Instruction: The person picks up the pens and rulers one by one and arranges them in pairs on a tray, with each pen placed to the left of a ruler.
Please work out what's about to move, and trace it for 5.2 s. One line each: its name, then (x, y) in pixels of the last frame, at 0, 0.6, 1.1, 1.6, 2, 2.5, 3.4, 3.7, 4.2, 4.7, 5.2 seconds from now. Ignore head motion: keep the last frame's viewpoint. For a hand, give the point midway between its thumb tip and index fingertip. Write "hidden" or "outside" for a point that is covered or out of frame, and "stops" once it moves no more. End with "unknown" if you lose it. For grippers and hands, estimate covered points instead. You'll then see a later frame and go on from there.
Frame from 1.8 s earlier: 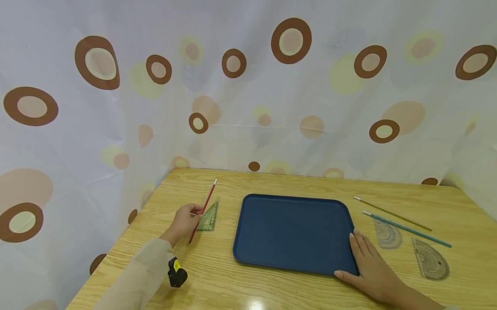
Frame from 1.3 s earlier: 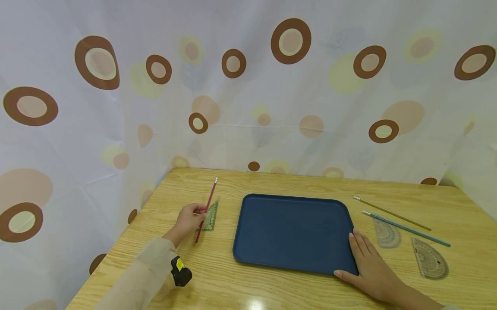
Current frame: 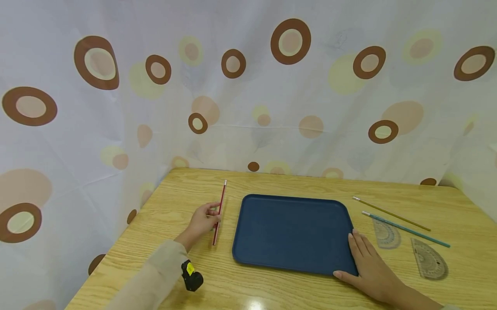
red pencil: (220, 213) (227, 214) (234, 215) (241, 216) (246, 219) (250, 222) (250, 227) stops
left hand: (228, 208) (235, 209) (241, 210) (247, 211) (252, 213) (256, 217) (255, 221) (255, 222) (254, 222) (254, 220) (253, 214)

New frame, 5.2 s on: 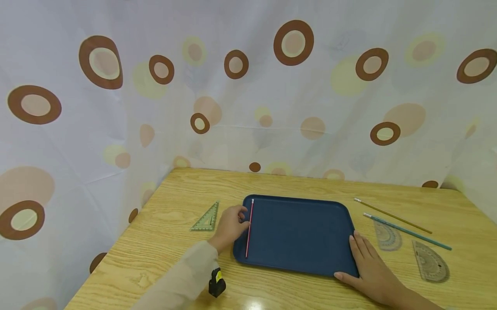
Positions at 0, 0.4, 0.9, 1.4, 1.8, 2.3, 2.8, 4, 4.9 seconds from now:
left hand: (255, 214) (251, 213) (241, 210) (234, 209) (230, 209) (225, 209) (221, 212) (219, 215) (218, 217)

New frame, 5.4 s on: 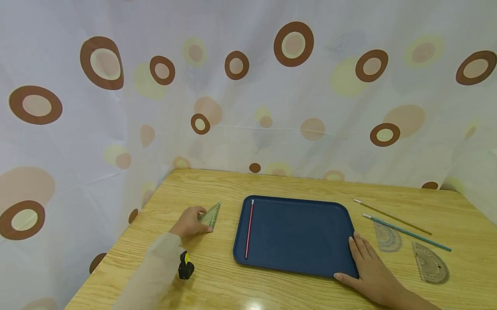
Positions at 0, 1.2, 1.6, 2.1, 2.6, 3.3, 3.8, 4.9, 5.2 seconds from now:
clear triangular ruler: (210, 218) (207, 223) (206, 222) (210, 219) (213, 214) (219, 211) (224, 211) (236, 212) (240, 213)
left hand: (216, 218) (210, 219) (209, 217) (211, 214) (215, 209) (221, 207) (226, 207) (239, 209) (241, 210)

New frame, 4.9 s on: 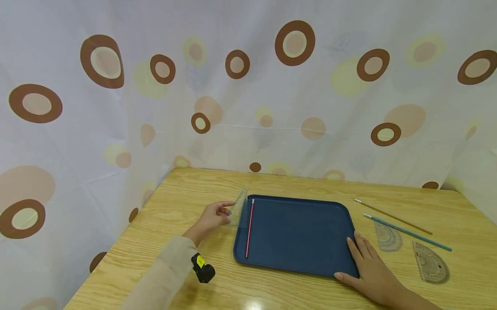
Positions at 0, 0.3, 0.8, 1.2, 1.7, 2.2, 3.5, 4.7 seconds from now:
clear triangular ruler: (238, 212) (242, 213) (250, 216) (256, 217) (262, 218) (268, 221) (270, 226) (270, 229)
left hand: (239, 209) (242, 210) (248, 212) (254, 212) (260, 214) (266, 218) (270, 225) (270, 224)

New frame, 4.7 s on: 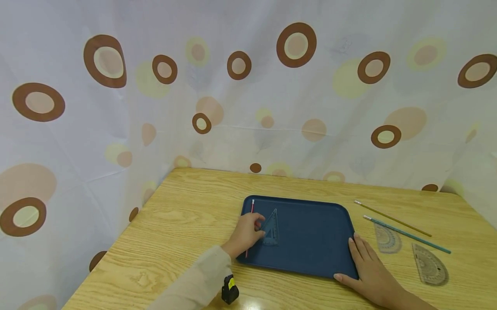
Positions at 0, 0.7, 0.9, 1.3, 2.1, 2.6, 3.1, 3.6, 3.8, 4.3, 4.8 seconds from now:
left hand: (270, 224) (269, 222) (268, 222) (264, 221) (259, 227) unknown

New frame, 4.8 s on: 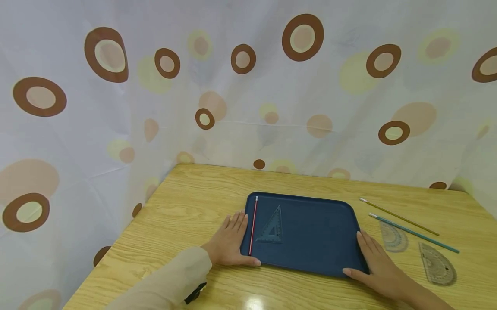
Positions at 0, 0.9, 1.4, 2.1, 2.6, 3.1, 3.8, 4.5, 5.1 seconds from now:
right hand: (352, 244) (356, 235) (365, 233) (382, 231) (390, 229) (397, 226) (404, 224) (407, 224) (410, 225)

